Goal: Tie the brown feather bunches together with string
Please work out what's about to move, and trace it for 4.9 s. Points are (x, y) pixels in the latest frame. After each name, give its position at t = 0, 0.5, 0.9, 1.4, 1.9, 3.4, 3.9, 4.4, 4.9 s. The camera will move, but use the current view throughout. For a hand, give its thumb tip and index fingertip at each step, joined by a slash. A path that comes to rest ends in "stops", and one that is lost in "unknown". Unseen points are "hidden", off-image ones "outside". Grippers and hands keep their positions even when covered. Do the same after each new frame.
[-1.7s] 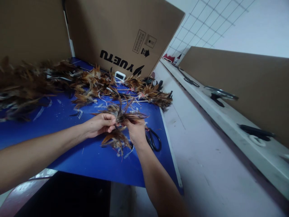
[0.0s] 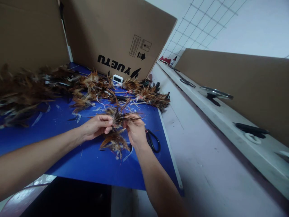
small bunch of brown feathers: (121, 118) (121, 118) (122, 120) (123, 120) (122, 120) (121, 120) (120, 115) (118, 110) (107, 94)
left hand: (115, 124)/(113, 125) (116, 123)/(110, 127) (117, 123)/(112, 127) (117, 123)/(112, 127) (117, 123)/(112, 127) (117, 124)/(113, 127) (115, 120)/(113, 122) (111, 117)/(109, 118) (104, 107)/(100, 104)
right hand: (124, 118)/(127, 117) (120, 120)/(123, 119) (121, 121)/(122, 118) (121, 122)/(119, 123) (121, 122)/(118, 120) (122, 123)/(120, 118) (121, 119)/(123, 117) (139, 111)/(137, 112) (148, 116)/(147, 115)

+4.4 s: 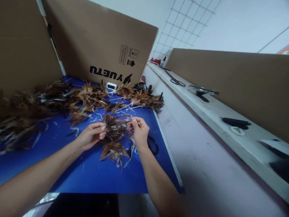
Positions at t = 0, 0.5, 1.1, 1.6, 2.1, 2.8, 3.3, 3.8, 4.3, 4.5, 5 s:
small bunch of brown feathers: (113, 121) (102, 107) (101, 106) (100, 106) (101, 105) (100, 106) (112, 118) (115, 123) stops
left hand: (107, 129)/(106, 129) (99, 119)/(96, 117) (98, 118)/(95, 116) (97, 118)/(95, 116) (97, 118)/(94, 116) (97, 118)/(94, 116) (107, 125)/(106, 126) (111, 128)/(110, 130) (110, 128)/(110, 130) (109, 126)/(108, 129) (108, 128)/(110, 130)
right hand: (133, 119)/(132, 119) (143, 121)/(142, 120) (139, 122)/(134, 119) (139, 116)/(139, 116) (142, 120)/(144, 124) (136, 121)/(136, 120) (115, 124)/(117, 130) (112, 132)/(112, 134) (109, 132)/(110, 135) (111, 131)/(111, 135) (113, 134)/(112, 136)

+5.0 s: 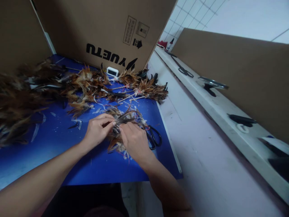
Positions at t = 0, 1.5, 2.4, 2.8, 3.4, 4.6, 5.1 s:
small bunch of brown feathers: (122, 119) (120, 114) (121, 112) (123, 113) (121, 114) (119, 118) (120, 117)
left hand: (115, 123)/(117, 124) (111, 117)/(112, 118) (111, 123)/(116, 121) (114, 117)/(113, 114) (117, 122)/(115, 122) (117, 124)/(116, 123) (118, 124)/(115, 123)
right hand: (122, 129)/(120, 131) (111, 123)/(113, 123) (116, 117)/(118, 120) (120, 118)/(123, 120) (118, 122)/(120, 123) (121, 121)/(119, 121) (120, 120)/(120, 121)

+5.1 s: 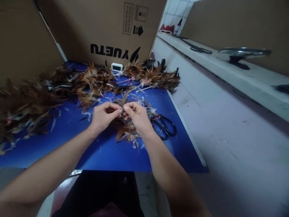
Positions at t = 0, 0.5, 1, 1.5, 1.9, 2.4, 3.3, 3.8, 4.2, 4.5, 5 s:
small bunch of brown feathers: (123, 104) (115, 109) (105, 110) (104, 108) (105, 109) (105, 111) (105, 109) stops
left hand: (122, 111)/(119, 110) (116, 112)/(112, 111) (98, 108)/(95, 108) (99, 111)/(97, 111) (101, 117)/(95, 113) (102, 119)/(100, 117) (101, 116)/(99, 117) (102, 116)/(99, 117) (101, 116)/(97, 116) (100, 117)/(96, 116) (98, 117)/(95, 115)
right hand: (124, 107)/(124, 108) (116, 109)/(117, 110) (101, 107)/(105, 108) (101, 109)/(103, 111) (101, 113)/(102, 113) (104, 114)/(102, 115) (105, 114)/(98, 110) (103, 115)/(101, 117) (101, 115)/(101, 121) (102, 116)/(102, 120) (100, 117)/(99, 121)

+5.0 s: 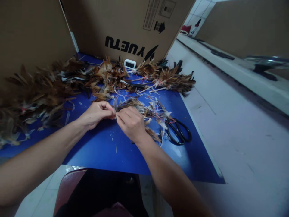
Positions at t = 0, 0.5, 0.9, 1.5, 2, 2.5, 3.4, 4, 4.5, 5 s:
small bunch of brown feathers: (124, 107) (117, 110) (116, 109) (117, 110) (117, 110) (117, 109) (119, 109) (118, 104) (120, 97) (116, 96)
left hand: (115, 115)/(112, 113) (118, 113)/(113, 110) (117, 111)/(114, 110) (117, 112)/(116, 110) (116, 111)/(116, 111) (118, 110)/(116, 110) (118, 112)/(116, 112) (119, 114)/(118, 116) (118, 107)/(121, 112) (120, 112)/(118, 114)
right hand: (118, 115)/(116, 119) (118, 112)/(117, 110) (117, 112)/(118, 108) (119, 109)/(119, 108) (119, 109)/(117, 108) (119, 108)/(119, 110) (123, 108)/(123, 108) (125, 106)/(124, 106) (127, 107)/(124, 109) (123, 110)/(118, 110)

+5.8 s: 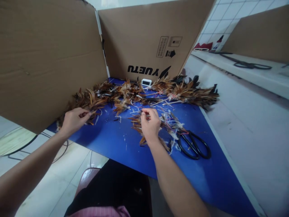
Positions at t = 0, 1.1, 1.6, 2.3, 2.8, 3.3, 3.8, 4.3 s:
small bunch of brown feathers: (93, 105) (96, 114) stops
right hand: (145, 113)/(141, 111) (152, 113)/(150, 108) (154, 113)/(153, 107) (152, 112)/(150, 110) (179, 113)/(175, 107) (182, 114)/(178, 110) (178, 115)/(173, 113) (172, 116)/(168, 115)

